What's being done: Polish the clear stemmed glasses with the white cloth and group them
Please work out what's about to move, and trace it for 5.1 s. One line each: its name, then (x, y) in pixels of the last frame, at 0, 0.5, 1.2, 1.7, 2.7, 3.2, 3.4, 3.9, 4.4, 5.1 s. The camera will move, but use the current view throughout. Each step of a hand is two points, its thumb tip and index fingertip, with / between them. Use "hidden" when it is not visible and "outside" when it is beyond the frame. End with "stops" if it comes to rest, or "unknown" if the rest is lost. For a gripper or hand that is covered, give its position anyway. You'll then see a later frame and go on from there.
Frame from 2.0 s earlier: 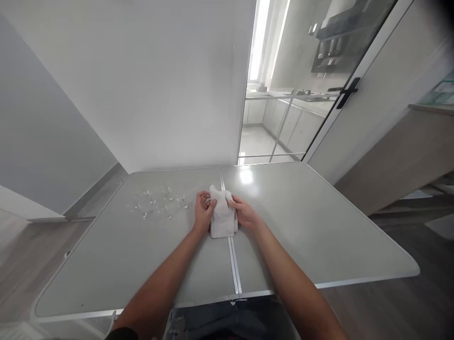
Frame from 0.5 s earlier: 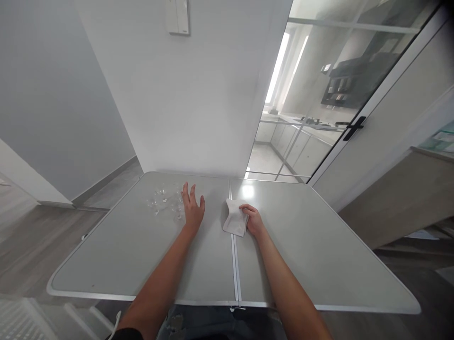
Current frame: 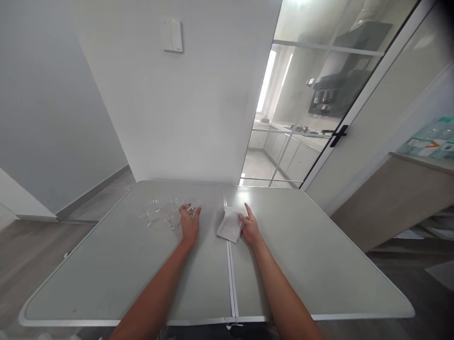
white cloth: (230, 225) (230, 223) (229, 221) (229, 219) (231, 220) (235, 215) (235, 214) (228, 221) stops
clear stemmed glass: (189, 211) (222, 219) (224, 222) (224, 222) (225, 222) (224, 223) (225, 221) (226, 230) (225, 219) (226, 226)
left hand: (200, 208)/(189, 202) (222, 226)/(219, 211) (225, 230)/(221, 216) (224, 230)/(221, 215) (225, 230)/(221, 217) (226, 231)/(222, 218) (225, 230)/(221, 217) (228, 241)/(227, 228) (224, 225)/(218, 226) (227, 234)/(221, 231)

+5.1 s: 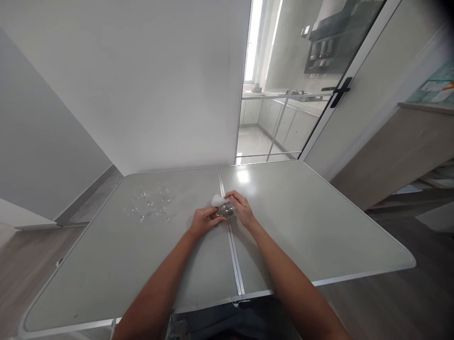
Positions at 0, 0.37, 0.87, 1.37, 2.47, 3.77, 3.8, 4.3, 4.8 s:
white cloth: (223, 205) (225, 191) (224, 206) (223, 199) (226, 209) (220, 217) stops
clear stemmed glass: (223, 211) (217, 202) (222, 211) (214, 201) (217, 202) (211, 202) stops
left hand: (225, 219)/(219, 216) (215, 203)/(215, 210) (222, 217)/(224, 215) (212, 201)/(209, 201) (217, 204)/(214, 204) (204, 199)/(207, 191) stops
right hand: (231, 197)/(226, 200) (231, 199)/(224, 193) (226, 202)/(224, 207) (228, 204)/(222, 190) (227, 199)/(227, 198) (219, 207)/(218, 208) stops

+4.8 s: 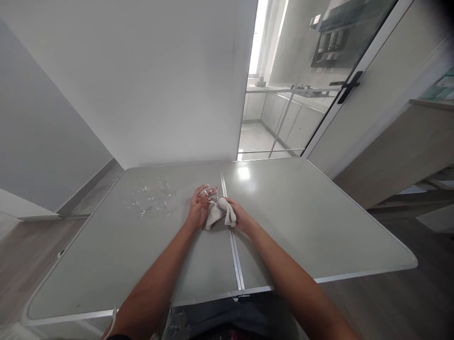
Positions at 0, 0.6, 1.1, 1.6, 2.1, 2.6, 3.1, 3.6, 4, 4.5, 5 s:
white cloth: (221, 213) (221, 207) (220, 203) (222, 205) (226, 203) (222, 208) (222, 206) (220, 208) (222, 209) stops
left hand: (206, 195)/(207, 187) (206, 196)/(203, 185) (202, 195)/(195, 181) (206, 196)/(198, 183) (221, 202)/(218, 200) (217, 199)/(214, 198) stops
right hand: (221, 205)/(218, 204) (224, 204)/(222, 199) (228, 194)/(229, 193) (221, 202)/(226, 194) (227, 196)/(230, 192) (227, 198)/(232, 197) (226, 205)/(231, 197) (225, 204)/(225, 189) (226, 205)/(225, 191) (227, 204)/(226, 189) (230, 204)/(228, 190)

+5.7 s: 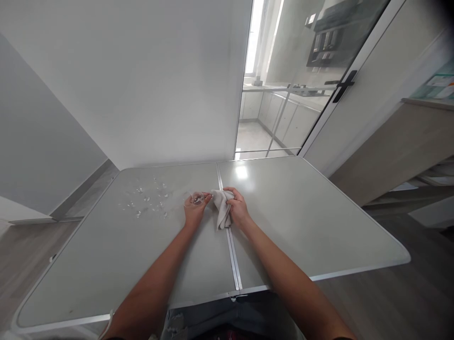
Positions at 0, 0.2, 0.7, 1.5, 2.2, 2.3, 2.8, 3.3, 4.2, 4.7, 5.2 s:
white cloth: (223, 208) (221, 209) (228, 203) (227, 199) (249, 199) (251, 198) (253, 195) (265, 206) (256, 209) (160, 188) (196, 168)
clear stemmed glass: (206, 197) (206, 199) (207, 198) (212, 198) (247, 182) (249, 181) (251, 179) (253, 183) stops
clear stemmed glass: (161, 206) (161, 206) (161, 206) (161, 206) (161, 206) (161, 206) (161, 206) (161, 206) (161, 206) (160, 202) (198, 179)
left hand: (212, 196)/(209, 197) (213, 197)/(210, 198) (212, 197)/(210, 197) (220, 204)/(219, 199) (214, 196)/(215, 196) (212, 195)/(213, 197) (212, 195)/(214, 198) (212, 196)/(215, 199) (212, 197)/(215, 200) (209, 196)/(211, 199) (207, 194)/(211, 197)
right hand: (227, 203)/(224, 190) (227, 203)/(223, 190) (219, 202)/(217, 198) (217, 206)/(216, 209) (246, 189)/(246, 190) (246, 188)/(247, 187) (249, 183)/(251, 182) (264, 190)/(261, 188) (254, 195)/(244, 193) (138, 215)/(150, 201) (181, 184)/(192, 171)

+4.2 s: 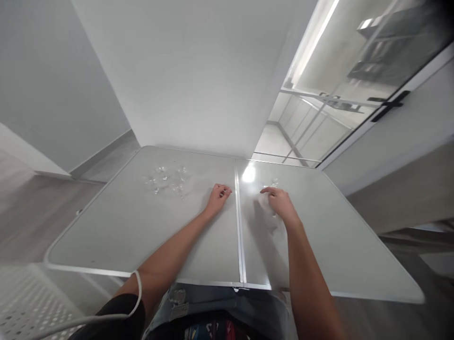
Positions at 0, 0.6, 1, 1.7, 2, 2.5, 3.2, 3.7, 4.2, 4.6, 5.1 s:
white cloth: (271, 211) (185, 170) (230, 158) (242, 191) (240, 193) (247, 193) (245, 195) (245, 196) (244, 195) (242, 195) (247, 195)
clear stemmed glass: (177, 187) (178, 183) (222, 169) (236, 190) (233, 188) (234, 190) (234, 193) stops
left hand: (229, 190)/(231, 193) (226, 188)/(228, 192) (226, 186)/(228, 189) (241, 199)/(233, 196) (235, 194)/(230, 191) (232, 194)/(229, 190) (232, 196)/(230, 193) stops
right hand: (271, 197)/(261, 193) (161, 191)/(174, 181) (214, 170)/(224, 160) (242, 188)/(243, 179) (252, 184)/(244, 178) (249, 189)/(253, 175) (250, 188)/(244, 178) (252, 189)/(243, 182) unknown

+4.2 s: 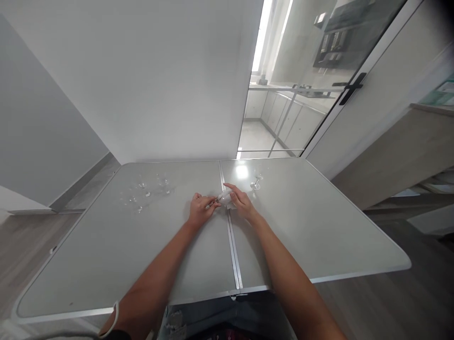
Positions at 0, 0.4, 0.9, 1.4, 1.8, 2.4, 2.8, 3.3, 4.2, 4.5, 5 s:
white cloth: (227, 199) (226, 198) (230, 198) (234, 196) (235, 195) (228, 199) (234, 189) (218, 198) (223, 193) (228, 183) (222, 201)
clear stemmed glass: (223, 198) (222, 198) (224, 199) (226, 198) (227, 198) (224, 198) (218, 192) (217, 190) (222, 200) (222, 197) (216, 191)
left hand: (219, 202)/(217, 200) (220, 203)/(217, 201) (219, 203)/(216, 201) (220, 203)/(217, 201) (221, 205)/(218, 202) (220, 204)/(218, 202) (214, 198)/(214, 198) (214, 195)/(213, 195) (218, 204)/(215, 211) (218, 199)/(217, 204) (213, 194)/(213, 195)

